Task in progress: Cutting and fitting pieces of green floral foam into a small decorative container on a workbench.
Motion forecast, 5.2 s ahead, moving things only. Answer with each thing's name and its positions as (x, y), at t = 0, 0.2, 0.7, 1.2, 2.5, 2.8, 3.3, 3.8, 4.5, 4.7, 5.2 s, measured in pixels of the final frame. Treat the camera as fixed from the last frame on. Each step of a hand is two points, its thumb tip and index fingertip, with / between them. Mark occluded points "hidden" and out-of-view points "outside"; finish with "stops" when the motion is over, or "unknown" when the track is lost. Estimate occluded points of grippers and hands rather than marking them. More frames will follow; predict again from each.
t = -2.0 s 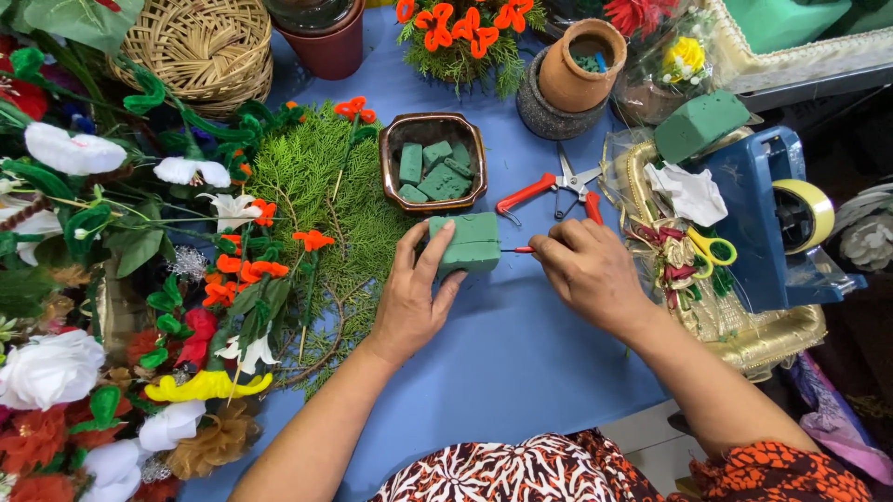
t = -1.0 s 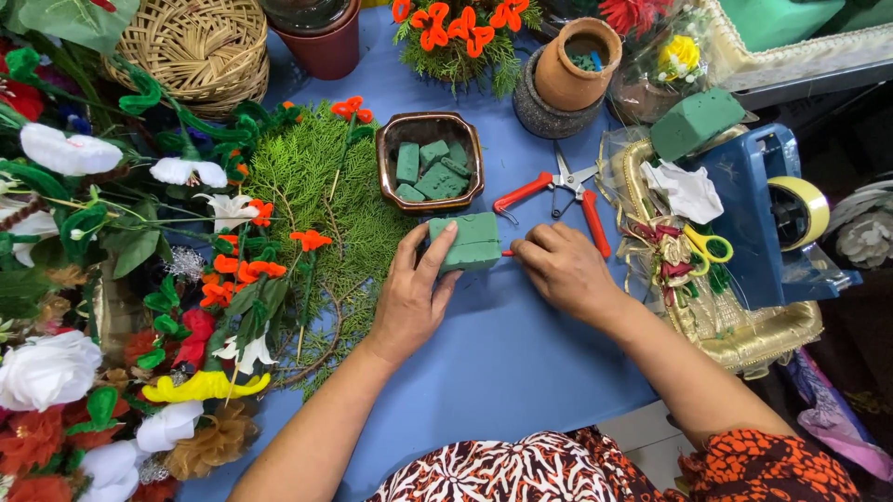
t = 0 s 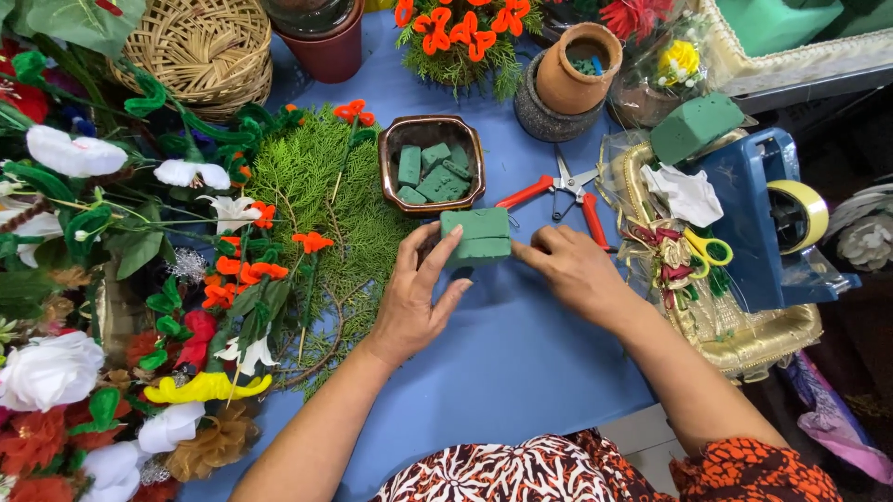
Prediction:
thick green floral foam block: (474, 224) (466, 225) (466, 231) (463, 238) (465, 240) (467, 241) (466, 243) (456, 234) (429, 162) stops
thin green floral foam slice: (480, 250) (470, 249) (468, 260) (468, 259) (507, 242) (530, 230) (577, 208) (550, 233) stops
left hand: (463, 277)/(458, 229) (460, 276)/(453, 229) (454, 274)/(452, 233) (462, 277)/(447, 229) (455, 269)/(449, 231) (447, 267)/(443, 230) (442, 265)/(434, 229) (433, 262)/(421, 223) (427, 255)/(402, 216) stops
right hand: (537, 251)/(514, 248) (539, 252)/(505, 249) (597, 215)/(589, 186) (508, 231)/(517, 205) (482, 277)/(534, 193) (502, 261)/(555, 180) (555, 241)/(597, 164) (455, 285)/(481, 208) (457, 197)/(431, 137) (454, 198)/(427, 140) (451, 191)/(422, 145)

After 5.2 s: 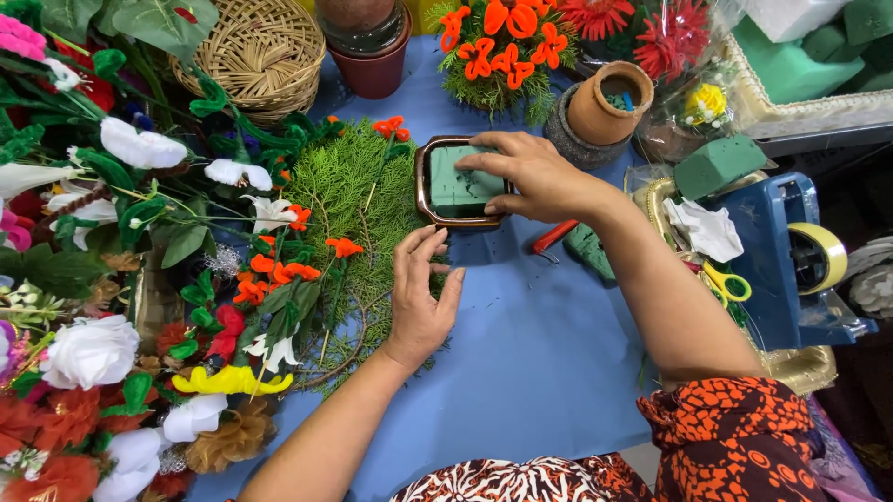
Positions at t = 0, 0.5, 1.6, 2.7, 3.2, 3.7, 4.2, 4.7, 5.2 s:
thick green floral foam block: (466, 179) (463, 177) (463, 180) (471, 215) (481, 240) (482, 236) (481, 234) (482, 236) (488, 240)
thin green floral foam slice: (589, 251) (589, 251) (589, 251) (589, 251) (589, 251) (589, 251) (617, 214) (642, 215) (664, 227)
square brown ceramic container: (463, 181) (463, 181) (463, 181) (472, 216) (480, 241) (483, 238) (482, 237) (483, 238) (486, 244)
left hand: (458, 268)/(442, 232) (458, 267)/(443, 233) (456, 267)/(439, 230) (409, 249)/(414, 220) (447, 259)/(425, 214) (452, 261)/(437, 211) (453, 261)/(435, 211) (459, 274)/(453, 241) (440, 298)/(415, 248)
right hand: (485, 208)/(461, 162) (483, 209)/(459, 167) (491, 189)/(473, 136) (476, 283)/(462, 179) (491, 305)/(475, 197) (577, 233)/(585, 182) (599, 243)/(625, 177) (655, 199)/(656, 193) (576, 228)/(579, 213)

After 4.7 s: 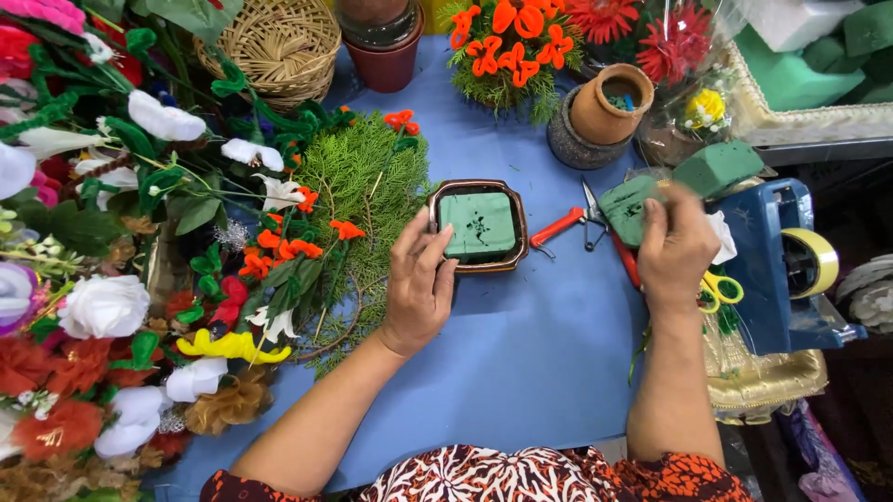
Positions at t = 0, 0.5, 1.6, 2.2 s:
thin green floral foam slice: (631, 209) (649, 220) stops
left hand: (452, 260)/(448, 226) (433, 280)/(411, 231) (384, 393)/(341, 328) (315, 318)/(294, 273)
right hand: (648, 199)/(649, 193) (569, 222)/(572, 208) (364, 316)/(306, 317) (424, 354)/(420, 324)

